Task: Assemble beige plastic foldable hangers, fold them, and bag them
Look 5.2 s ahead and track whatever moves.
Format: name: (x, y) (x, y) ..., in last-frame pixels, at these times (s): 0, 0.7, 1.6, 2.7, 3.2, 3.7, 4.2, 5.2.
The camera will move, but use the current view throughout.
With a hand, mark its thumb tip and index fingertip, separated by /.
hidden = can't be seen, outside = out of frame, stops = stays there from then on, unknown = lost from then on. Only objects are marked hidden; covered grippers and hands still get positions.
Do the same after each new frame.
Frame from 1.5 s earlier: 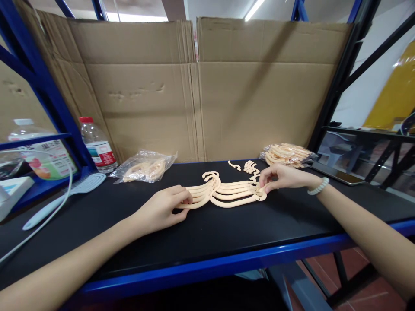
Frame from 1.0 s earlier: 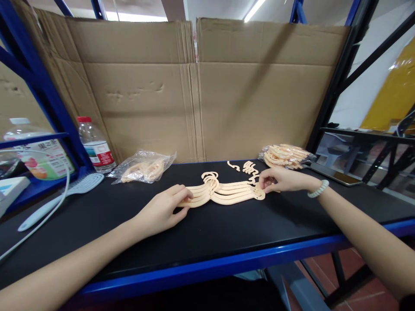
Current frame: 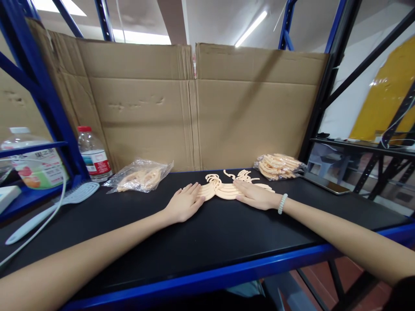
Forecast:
small beige hanger end piece: (229, 175) (229, 175) (229, 175) (229, 175) (228, 175) (228, 175) (221, 169) (172, 189)
left hand: (204, 197)/(202, 187) (201, 195)/(202, 188) (198, 194)/(203, 192) (202, 220)/(206, 224) (207, 222)/(209, 224) (207, 224)/(212, 224) (213, 222)/(216, 216) (193, 195)/(192, 194)
right hand: (236, 198)/(231, 184) (249, 178)/(242, 175) (268, 164)/(261, 168) (240, 173)/(235, 174) (234, 180)/(228, 181) (234, 178)/(229, 180) (234, 166)/(237, 162) (228, 200)/(229, 201)

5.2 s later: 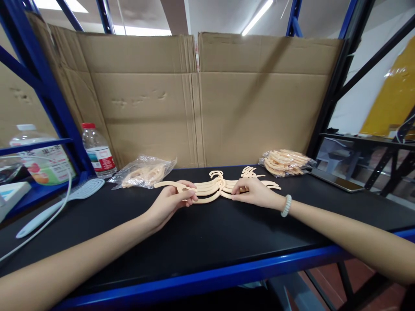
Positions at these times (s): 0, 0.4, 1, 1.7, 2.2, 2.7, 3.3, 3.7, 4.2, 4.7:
beige plastic hanger: (220, 193) (226, 191) (235, 182) (235, 187) (236, 187) (237, 191) stops
left hand: (198, 191)/(196, 190) (193, 189)/(190, 190) (194, 193)/(191, 194) (194, 196)/(189, 198) (195, 198)/(189, 199) (195, 202)/(191, 201) (194, 201)/(188, 200) (195, 202)/(188, 201) (197, 205)/(189, 202) (197, 206)/(188, 200)
right hand: (234, 197)/(234, 198) (237, 198)/(241, 199) (242, 186)/(242, 187) (244, 189)/(247, 200) (244, 188)/(248, 199) (244, 192)/(245, 202) (243, 192)/(245, 202) (244, 191)/(247, 202) (244, 191)/(246, 201) (243, 195)/(246, 204)

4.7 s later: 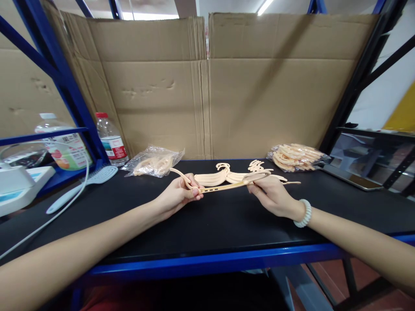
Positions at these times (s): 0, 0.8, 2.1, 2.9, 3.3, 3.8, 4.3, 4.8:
beige plastic hanger: (244, 182) (244, 174) (237, 186) (232, 180) (231, 182) (234, 189) stops
small beige hanger end piece: (185, 179) (180, 178) (177, 201) (180, 187) (178, 188) (176, 194) stops
left hand: (204, 194)/(195, 188) (204, 186)/(194, 185) (218, 224)/(231, 213) (217, 213)/(223, 190) (215, 213)/(221, 191) (213, 215)/(224, 200) (214, 219)/(224, 218) (214, 220)/(225, 220)
right hand: (250, 185)/(253, 195) (249, 182)/(246, 179) (245, 191)/(240, 190) (234, 184)/(231, 173) (241, 186)/(240, 182) (243, 194)/(246, 195) (266, 159)/(263, 161) (265, 164)/(263, 166)

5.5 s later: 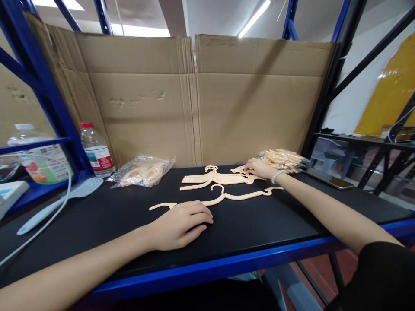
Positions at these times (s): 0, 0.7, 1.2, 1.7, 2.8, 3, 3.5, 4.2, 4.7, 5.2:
beige plastic hanger: (213, 179) (213, 179) (213, 179) (212, 180) (226, 168) (235, 168) (234, 174) (234, 179) (233, 183) (227, 179)
small beige hanger end piece: (244, 170) (231, 166) (206, 192) (182, 180) (165, 177) (169, 178) (174, 179) (177, 181) (174, 183) (169, 183)
left hand: (205, 227)/(215, 227) (208, 228)/(219, 224) (210, 210)/(215, 193) (196, 187)/(191, 192) (183, 183)/(180, 180) (186, 186)/(185, 183) (190, 188)/(185, 191) (193, 192)/(186, 193) (190, 196)/(180, 194) (187, 192)/(178, 192)
right hand: (247, 171)/(247, 173) (234, 164)/(237, 164) (211, 198)/(219, 197) (225, 181)/(225, 185) (246, 179)/(245, 180) (250, 182)/(250, 182) (251, 188)/(250, 185) (251, 189)/(245, 184) (248, 191)/(242, 186) (244, 192)/(243, 189)

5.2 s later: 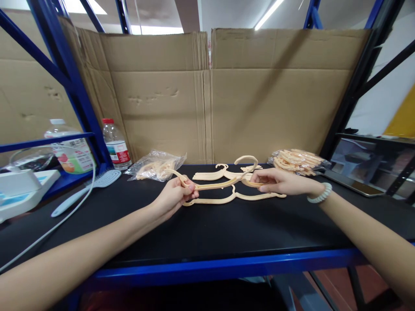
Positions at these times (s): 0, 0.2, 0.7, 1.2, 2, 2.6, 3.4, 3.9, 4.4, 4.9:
beige plastic hanger: (240, 177) (235, 171) (238, 156) (234, 190) stops
small beige hanger end piece: (186, 204) (186, 204) (186, 204) (186, 204) (186, 204) (186, 204) (176, 192) (178, 191) (181, 190) (181, 190)
small beige hanger end piece: (182, 178) (178, 177) (178, 162) (164, 208) (171, 197) (171, 197) (171, 196) (174, 194) (179, 193) (179, 193)
left hand: (198, 188)/(190, 188) (197, 184)/(189, 184) (208, 200)/(208, 201) (208, 209)/(215, 210) (205, 204)/(216, 204) (204, 204)/(216, 203) (203, 199)/(211, 198) (202, 197)/(213, 195) (209, 213)/(222, 219) (208, 214)/(221, 220)
right hand: (258, 191)/(256, 188) (256, 190)/(254, 187) (254, 177)/(253, 176) (259, 200)/(255, 201) (265, 168)/(275, 185) (271, 168)/(272, 180) (266, 196)/(265, 193) (267, 192)/(265, 190) (260, 167)/(257, 168) (246, 167)/(240, 166)

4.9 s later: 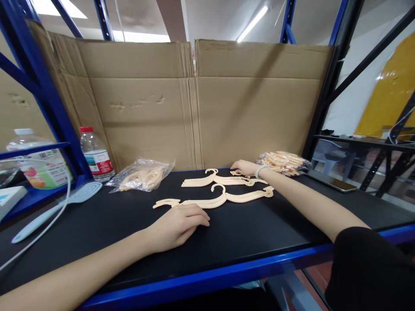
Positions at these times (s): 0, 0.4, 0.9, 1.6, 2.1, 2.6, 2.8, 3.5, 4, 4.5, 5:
beige plastic hanger: (215, 179) (215, 179) (215, 179) (215, 179) (215, 178) (219, 163) (227, 166) (228, 177) (228, 180) (225, 184) (219, 174)
small beige hanger end piece: (236, 173) (235, 173) (229, 164) (181, 188) (164, 185) (150, 178) (160, 182) (169, 186) (169, 186) (166, 188) (162, 188)
left hand: (197, 223)/(211, 228) (197, 223)/(211, 229) (206, 225)/(216, 225) (197, 193)/(194, 201) (189, 186)/(183, 188) (180, 180)/(176, 183) (181, 186)/(176, 189) (184, 196)/(179, 197) (185, 196)/(177, 198) (184, 201)/(175, 199) (178, 193)/(173, 192)
right hand: (236, 171)/(230, 171) (235, 172)/(232, 173) (231, 160)/(231, 161) (228, 170)/(233, 194) (234, 184)/(234, 184) (238, 171)/(234, 167) (245, 177)/(240, 178) (247, 183)/(243, 184) (247, 184)/(243, 184) (246, 187)/(242, 187) (245, 190)/(234, 182)

